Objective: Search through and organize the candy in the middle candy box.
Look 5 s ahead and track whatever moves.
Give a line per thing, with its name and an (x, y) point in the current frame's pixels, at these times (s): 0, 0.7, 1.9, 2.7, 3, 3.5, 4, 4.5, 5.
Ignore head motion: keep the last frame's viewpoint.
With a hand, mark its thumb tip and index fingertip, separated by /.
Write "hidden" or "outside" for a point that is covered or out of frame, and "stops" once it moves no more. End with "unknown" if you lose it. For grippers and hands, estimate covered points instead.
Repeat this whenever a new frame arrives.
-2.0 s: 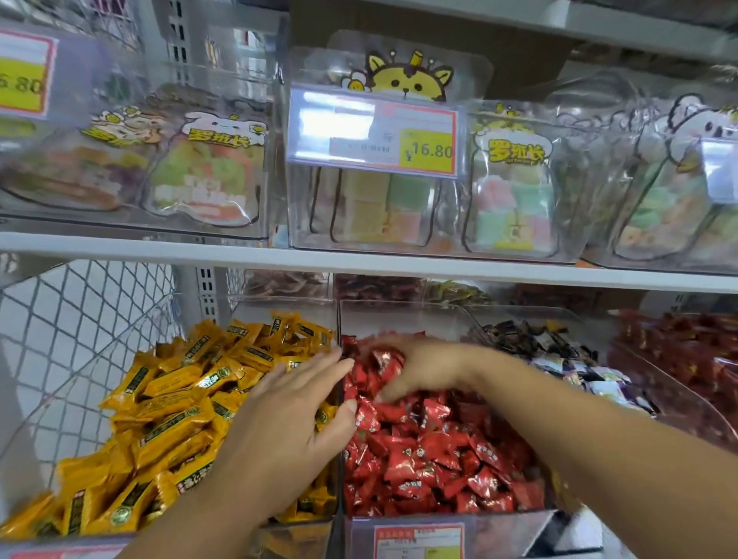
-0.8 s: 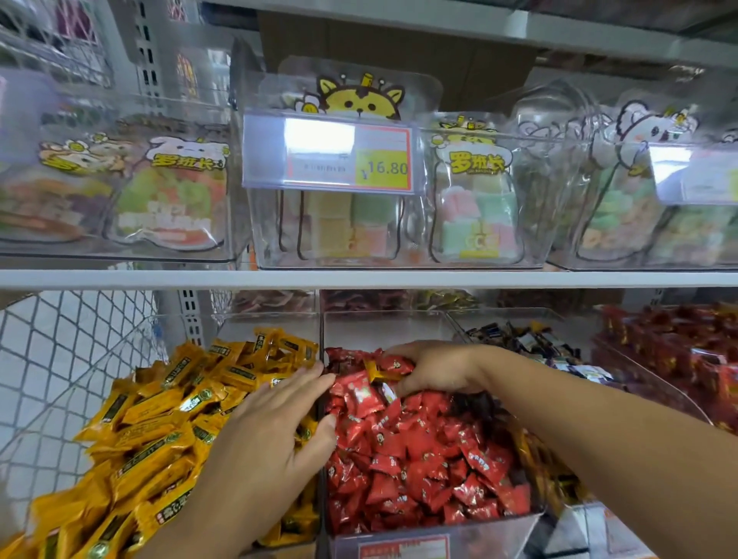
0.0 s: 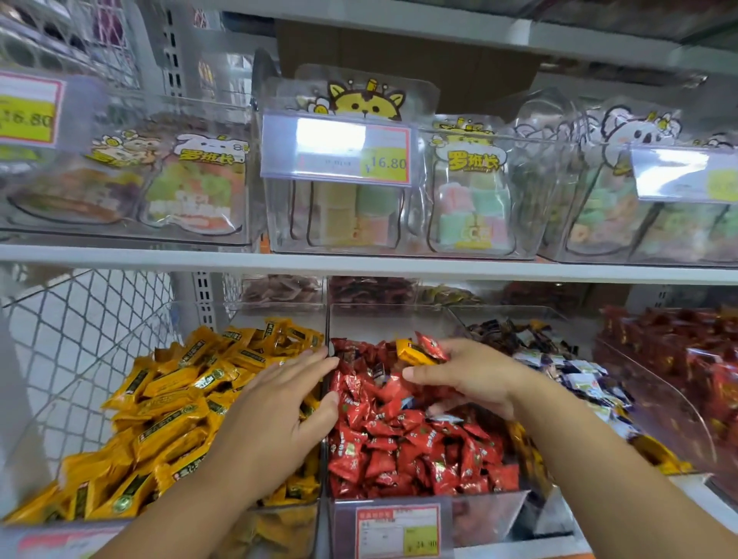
blue and white wrapped candy: (444, 418) (444, 418) (404, 389) hidden hidden hidden hidden hidden hidden
yellow wrapped candy: hidden hidden hidden hidden hidden hidden hidden (389, 381) (406, 392)
left hand: (337, 393)/(345, 343) (339, 395)/(347, 350) (337, 393)/(345, 358) (340, 392)/(346, 365) (339, 393)/(345, 366) (334, 394)/(352, 358) (338, 396)/(347, 378) (328, 394)/(347, 351) (334, 396)/(348, 355)
right hand: (400, 379)/(397, 372) (403, 354)/(412, 346) (416, 400)/(396, 394) (462, 404)/(432, 406) (491, 327)/(492, 323) (445, 374)/(401, 349) (429, 371)/(406, 365) (420, 388)/(387, 350) (374, 373)/(366, 359)

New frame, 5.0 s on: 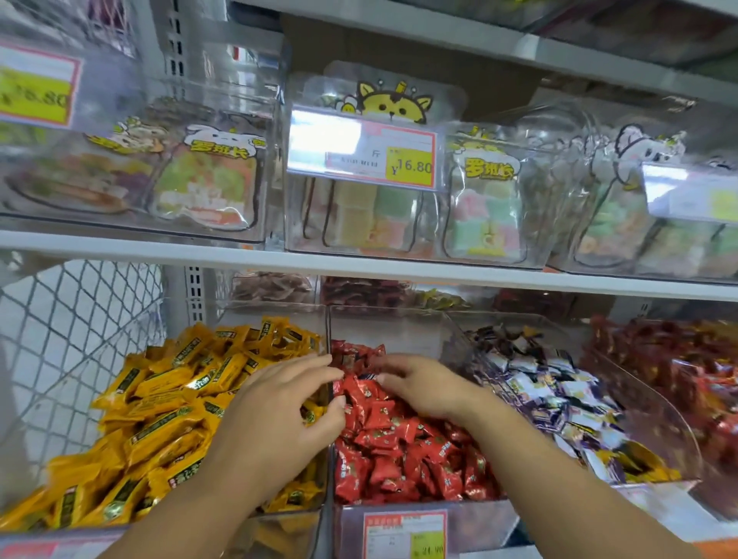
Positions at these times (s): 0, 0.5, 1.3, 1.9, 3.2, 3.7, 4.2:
yellow wrapped candy: (410, 397) (429, 410) (429, 410) (343, 303) hidden hidden hidden
right hand: (374, 377)/(365, 363) (390, 378)/(384, 373) (486, 337)/(474, 317) (353, 300)/(352, 293) (385, 375)/(386, 375) (402, 359)/(391, 347) (410, 367)/(399, 361)

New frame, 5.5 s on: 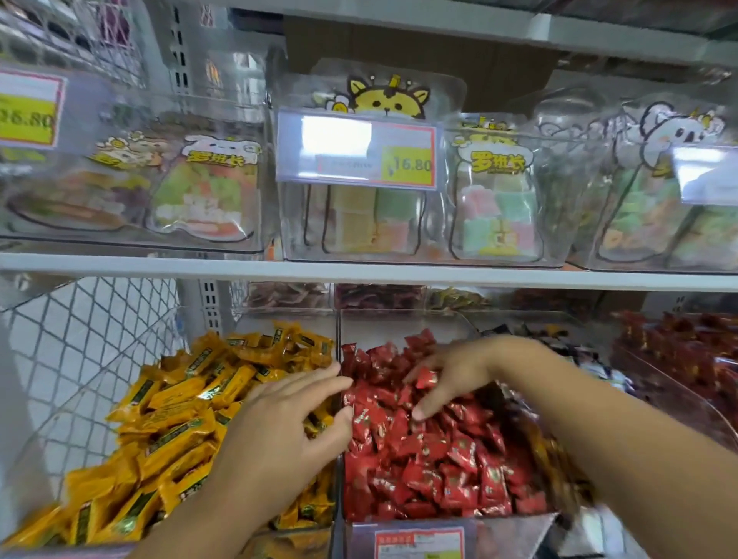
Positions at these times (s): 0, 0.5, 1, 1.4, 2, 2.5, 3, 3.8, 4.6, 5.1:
pile of red wrapped candies: (427, 444) (430, 444) (434, 454) (434, 456) (426, 446) (421, 448) (424, 440) (426, 453) (426, 442) (427, 449)
right hand: (410, 419)/(400, 379) (415, 400)/(397, 368) (393, 437)/(366, 409) (373, 467)/(346, 428) (416, 394)/(409, 347) (409, 369)/(402, 341) (405, 391)/(390, 372) (403, 422)/(385, 379) (395, 320)/(391, 316) (418, 427)/(408, 374)

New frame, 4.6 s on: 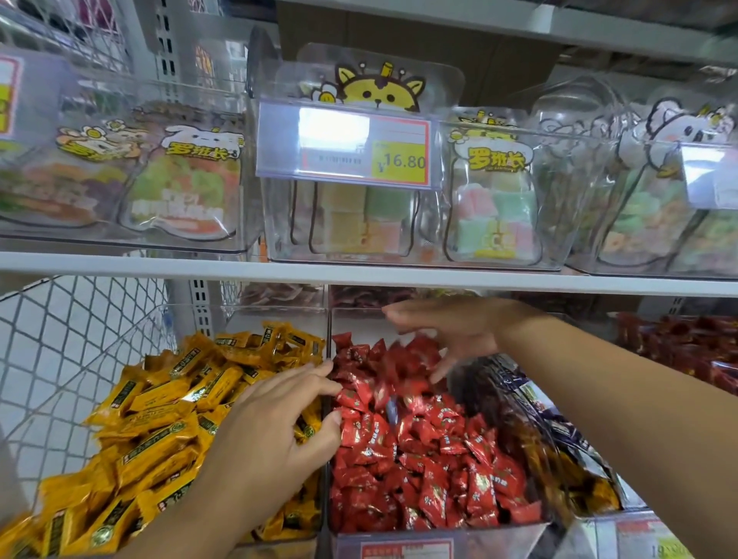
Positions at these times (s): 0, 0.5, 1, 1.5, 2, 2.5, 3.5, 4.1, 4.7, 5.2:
blue and white wrapped candy: (392, 410) (392, 410) (392, 410) (434, 386) (422, 419) (420, 426) (414, 443) hidden hidden hidden
pile of red wrapped candies: (417, 447) (419, 452) (418, 446) (415, 448) (416, 452) (414, 458) (424, 467) (424, 467) (394, 422) (395, 423)
left hand: (341, 418)/(353, 390) (339, 418)/(354, 386) (339, 419)/(352, 387) (339, 417)/(351, 386) (338, 416)/(352, 386) (339, 418)/(350, 387) (337, 417)/(350, 385) (340, 418)/(350, 384) (341, 416)/(348, 370) (337, 417)/(348, 373)
right hand: (388, 321)/(384, 317) (410, 430)/(401, 374) (406, 370)/(390, 354) (441, 375)/(412, 328) (426, 406)/(408, 391) (418, 397)/(389, 408) (406, 442)/(406, 419) (535, 342)/(530, 334) (392, 466)/(377, 396) (424, 537)/(405, 421)

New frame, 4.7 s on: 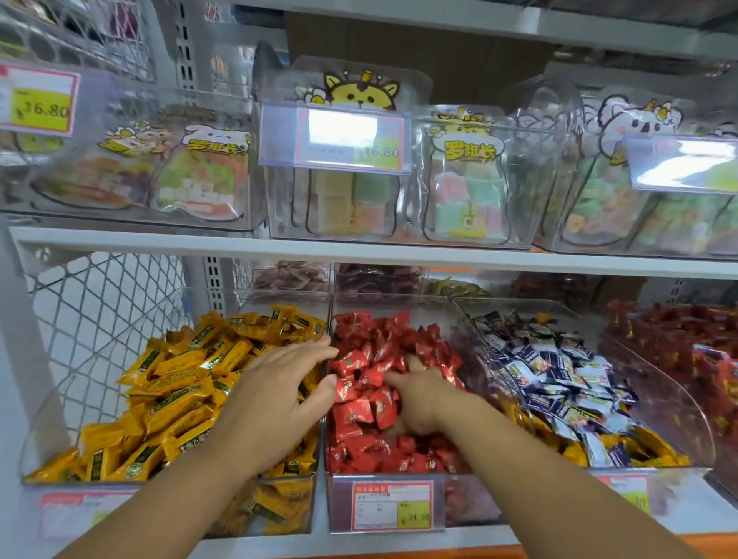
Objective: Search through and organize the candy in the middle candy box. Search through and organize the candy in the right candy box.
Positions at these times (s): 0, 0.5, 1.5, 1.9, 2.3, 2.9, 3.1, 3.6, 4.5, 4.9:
pile of red wrapped candies: (386, 392) (388, 392) (390, 394) (389, 397) (389, 397) (392, 382) (391, 381) (397, 399) (390, 393) (412, 379)
left hand: (334, 376)/(344, 342) (331, 378)/(344, 345) (332, 377)/(343, 348) (329, 377)/(342, 344) (335, 375)/(342, 345) (337, 379)/(345, 347) (335, 378)/(344, 345) (332, 378)/(343, 347) (337, 374)/(348, 348) (453, 430)/(465, 389)
right hand: (385, 433)/(374, 373) (410, 491)/(398, 395) (428, 446)/(425, 431) (419, 408)/(413, 404) (550, 353)/(545, 353) (369, 492)/(362, 398) (376, 464)/(372, 392) (379, 344)/(394, 345) (397, 429)/(378, 378) (535, 390)/(518, 384)

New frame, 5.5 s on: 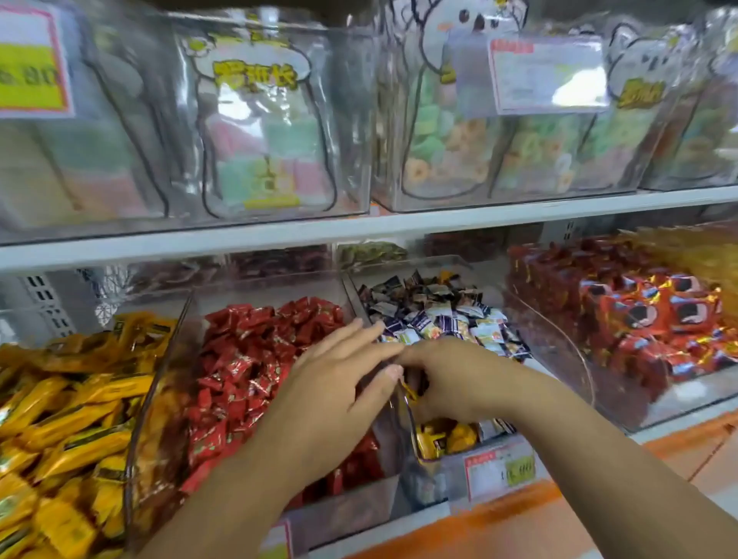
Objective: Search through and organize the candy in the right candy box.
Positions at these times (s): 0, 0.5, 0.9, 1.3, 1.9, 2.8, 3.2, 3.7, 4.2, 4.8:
yellow wrapped candy: (408, 390) (432, 348) (370, 345) (372, 348) (365, 346) (384, 358) (397, 358) (360, 343) (344, 339) (272, 331)
yellow wrapped candy: hidden hidden (420, 413) (428, 388) (411, 349) (408, 348) (426, 351) (379, 332) (371, 330) (292, 316)
yellow wrapped candy: hidden hidden hidden hidden hidden (488, 395) (459, 348) (396, 385) (382, 384) (309, 340)
yellow wrapped candy: hidden hidden hidden hidden hidden hidden hidden (472, 403) (438, 327) (309, 318)
left hand: (399, 368)/(411, 333) (439, 388)/(432, 326) (383, 361)/(391, 350) (381, 361)/(395, 346) (391, 346)/(401, 335) (436, 359)/(429, 359) (463, 376)/(455, 356) (407, 335)/(410, 342) (399, 327)/(402, 333) (334, 335)/(314, 305)
right hand: (403, 416)/(395, 385) (420, 375)/(441, 343) (422, 423)/(427, 412) (448, 368)/(466, 374) (431, 313)/(420, 324) (493, 388)/(502, 401) (465, 331)/(461, 336) (487, 404)/(507, 415) (440, 339)/(442, 324) (375, 367)/(356, 332)

